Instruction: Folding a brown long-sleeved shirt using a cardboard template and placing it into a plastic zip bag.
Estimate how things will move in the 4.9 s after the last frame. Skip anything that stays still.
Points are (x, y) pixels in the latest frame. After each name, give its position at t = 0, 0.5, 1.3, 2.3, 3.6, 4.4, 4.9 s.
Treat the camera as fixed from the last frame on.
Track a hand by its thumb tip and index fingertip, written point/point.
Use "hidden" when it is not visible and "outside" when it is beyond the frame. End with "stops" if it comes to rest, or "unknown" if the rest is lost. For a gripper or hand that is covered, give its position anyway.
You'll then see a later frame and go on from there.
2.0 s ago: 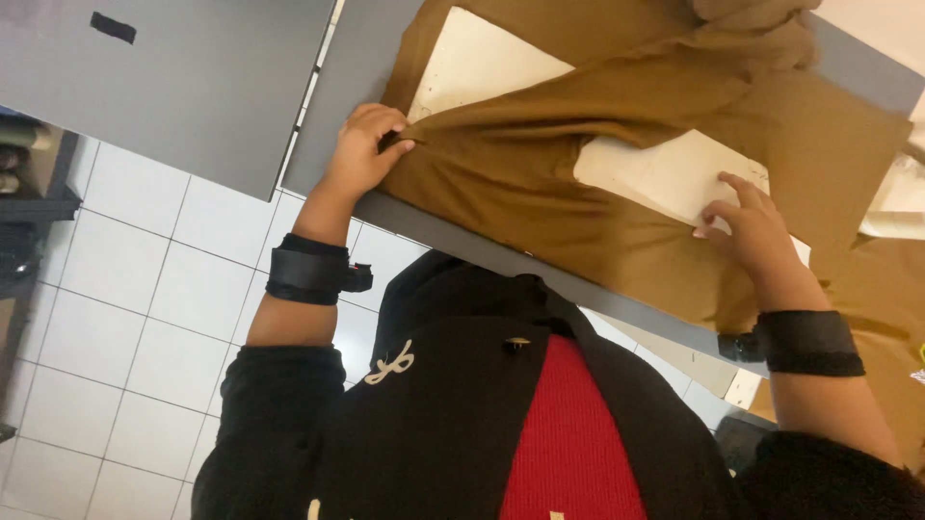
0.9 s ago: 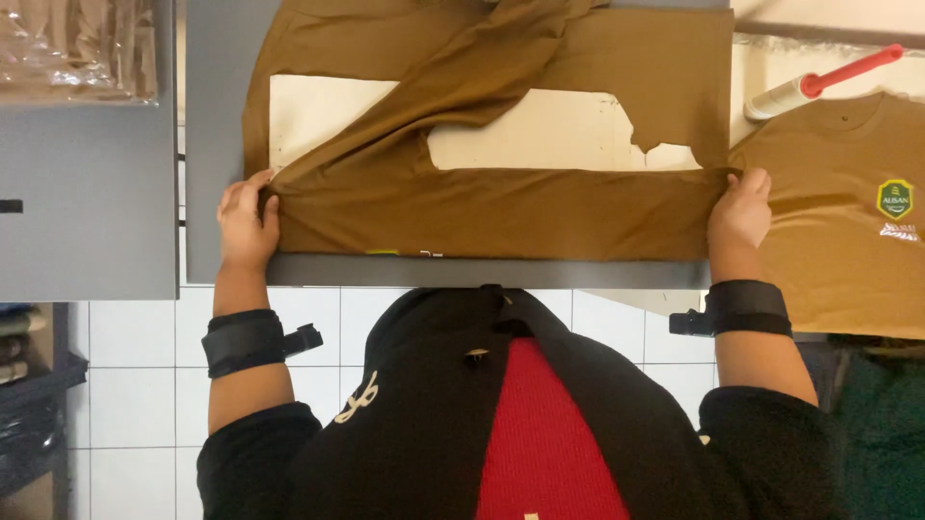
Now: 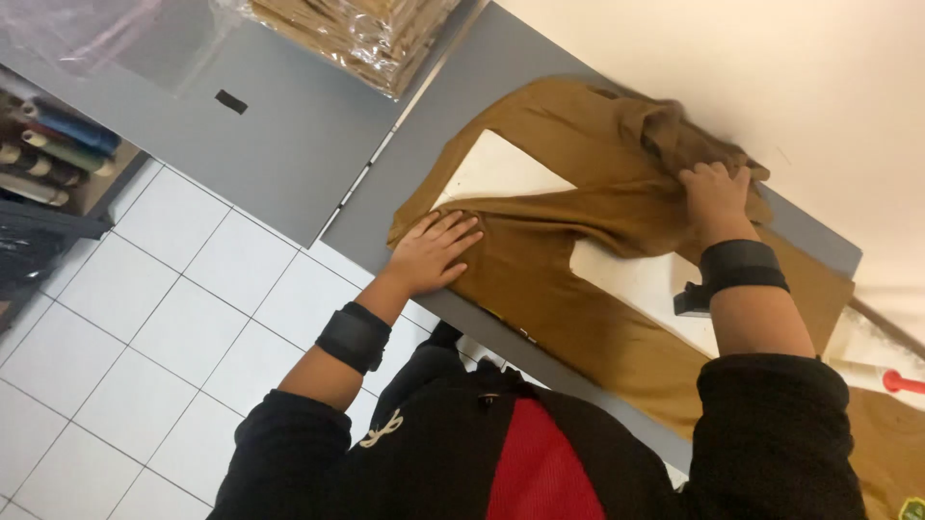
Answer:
brown long-sleeved shirt: (607, 231) (619, 253) (628, 256) (613, 238) (621, 250) (646, 270) (612, 264)
left hand: (464, 267)/(479, 231) (468, 253)/(480, 221) (459, 250)/(462, 220) (447, 248)/(444, 219) (456, 245)/(461, 216) (664, 122)/(683, 117) (731, 143)/(725, 148)
right hand: (697, 186)/(683, 171) (806, 301)/(808, 309) (747, 324)/(735, 318) (760, 326)/(773, 333) (696, 385)/(719, 346) (869, 287)/(878, 258) (829, 264)/(846, 235)

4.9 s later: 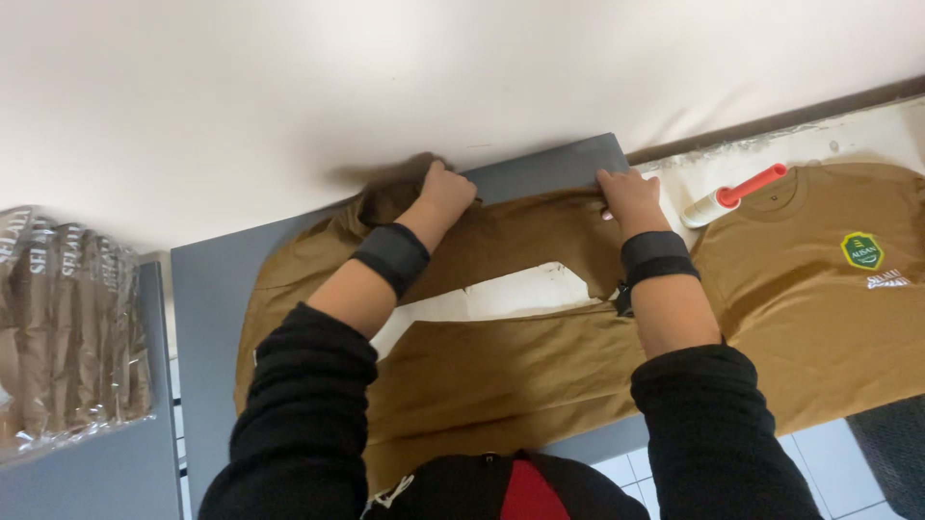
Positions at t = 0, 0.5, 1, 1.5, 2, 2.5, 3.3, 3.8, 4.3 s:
brown long-sleeved shirt: (462, 339) (455, 334) (453, 344) (440, 374) (429, 382) (409, 394) (419, 361) (427, 356) (385, 376)
left hand: (458, 193)/(460, 196) (178, 235)/(160, 197) unknown
right hand: (612, 208)/(602, 179) (621, 178)/(611, 170) (652, 298)/(648, 292) (644, 335)/(655, 317) (585, 354)/(588, 320) outside/(423, 501) outside outside outside

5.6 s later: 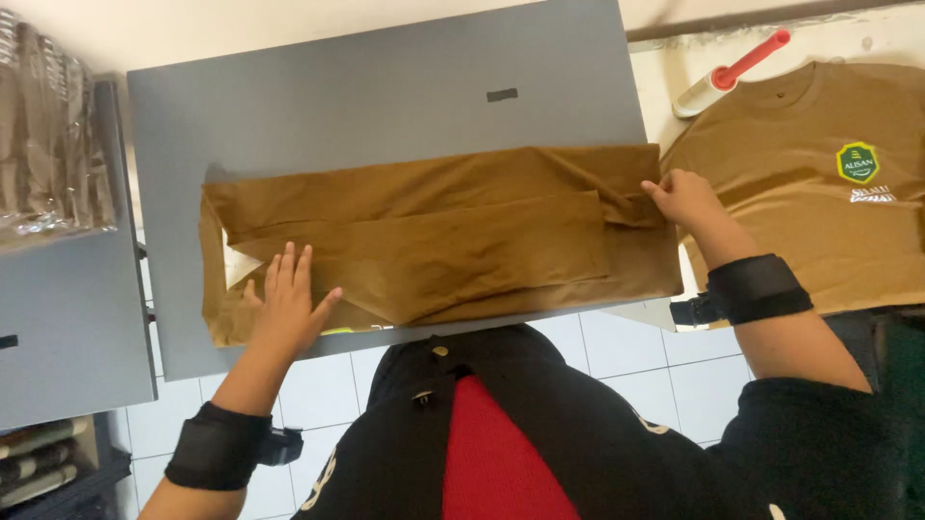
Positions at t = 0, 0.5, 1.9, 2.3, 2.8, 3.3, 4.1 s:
brown long-sleeved shirt: (441, 243) (427, 243) (428, 262) (442, 252) (408, 242) (416, 245) (432, 252)
lint roller with red handle: (728, 75) (728, 75) (780, 203) (495, 318) (636, 250) (512, 262) (584, 218)
left hand: (340, 295)/(307, 249) (359, 298)/(298, 252) (349, 304)/(320, 266) (352, 304)/(325, 258) (335, 295)/(299, 250) (335, 295)/(302, 250) (341, 305)/(307, 261)
right hand: (646, 185)/(668, 192) (629, 203)/(640, 189) (788, 226)/(807, 233) (519, 343)/(531, 324) (622, 268)/(644, 269) (515, 288)/(533, 286) (581, 245)/(597, 249)

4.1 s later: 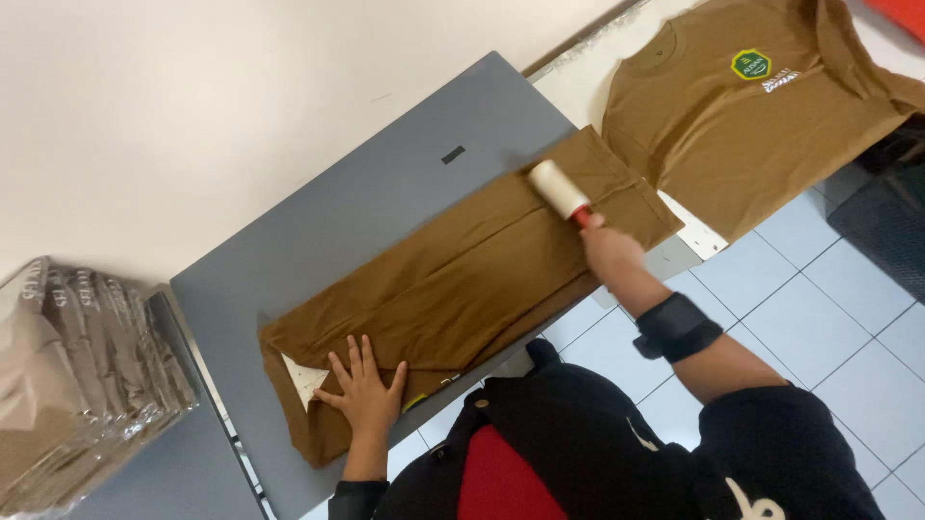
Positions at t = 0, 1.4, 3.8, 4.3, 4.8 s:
brown long-sleeved shirt: (462, 289) (483, 295) hidden (457, 306) (426, 318)
white cardboard template: (302, 378) (302, 378) outside outside outside
lint roller with red handle: (577, 209) (654, 81) hidden hidden hidden
left hand: (403, 365)/(361, 337) (421, 360)/(380, 329) outside outside outside/(171, 494)
right hand: (585, 234)/(601, 231) (658, 75)/(666, 61) unknown

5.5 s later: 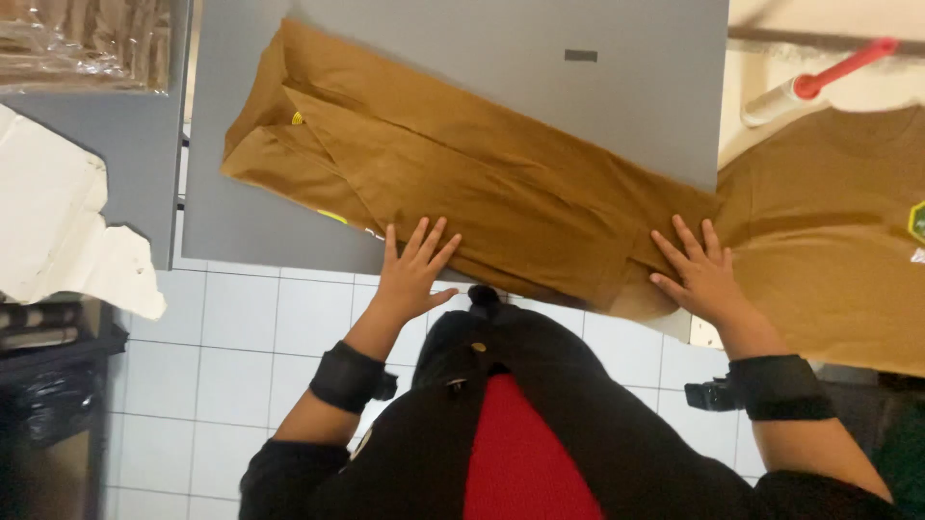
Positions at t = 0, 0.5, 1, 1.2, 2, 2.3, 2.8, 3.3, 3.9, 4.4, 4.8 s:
brown long-sleeved shirt: (477, 181) (463, 167) (442, 198) (454, 193) (414, 170) (423, 165) (423, 173) (451, 199) (484, 206) (474, 187) (449, 174)
left hand: (458, 290)/(458, 234) (480, 292)/(462, 210) (539, 314)/(541, 264) (544, 308)/(557, 271) (490, 261)/(484, 246) (485, 258)/(450, 240) (507, 296)/(451, 276) (503, 348)/(497, 316) (389, 248)/(404, 232) (388, 212)/(377, 189) (383, 215)/(352, 187)
right hand: (652, 281)/(655, 238) (650, 239)/(650, 191) (678, 209)/(644, 206) (698, 201)/(669, 202) (506, 126)/(505, 106) (536, 129)/(533, 123) (567, 173)/(548, 152) (611, 228)/(580, 225) (537, 118)/(535, 107) (503, 113)/(485, 102) (483, 116)/(441, 92)

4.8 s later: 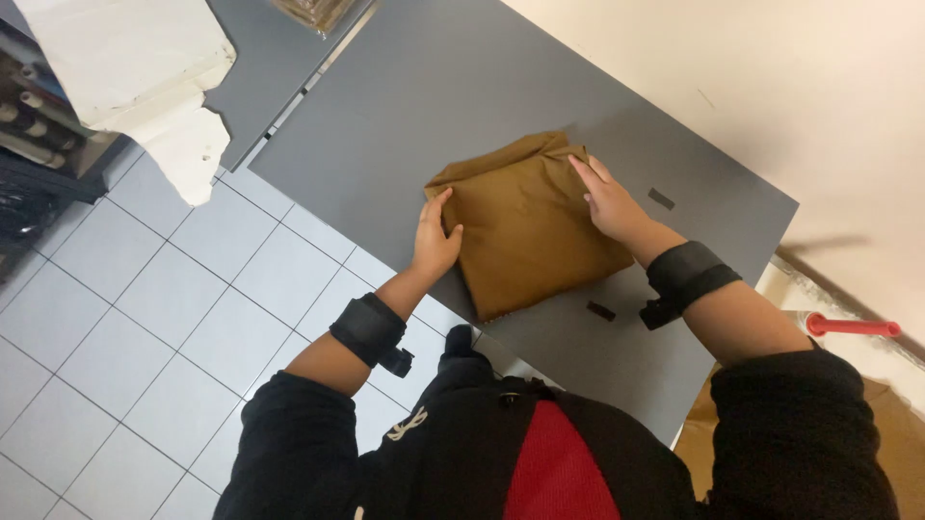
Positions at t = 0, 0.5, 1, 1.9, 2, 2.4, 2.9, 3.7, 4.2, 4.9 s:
brown long-sleeved shirt: (528, 224) (521, 220) (545, 262) (603, 258) (608, 259) (618, 253) (629, 264) (620, 269) (616, 267) (638, 285)
left hand: (458, 226)/(448, 188) (455, 230)/(415, 192) (424, 238)/(416, 212) (495, 316)/(493, 302) (526, 328)/(520, 315) (536, 288)/(524, 280) (548, 281)/(535, 271) (530, 292)/(521, 275) (529, 301)/(512, 297) (540, 344)/(546, 292)
right hand: (592, 195)/(571, 157) (566, 191)/(584, 136) (539, 339)/(517, 312) (629, 352)/(619, 344) (655, 348)/(670, 333) (657, 338)/(680, 327) (664, 344)/(687, 340) (663, 352)/(685, 344) (669, 344)/(676, 336) (619, 372)/(647, 330)

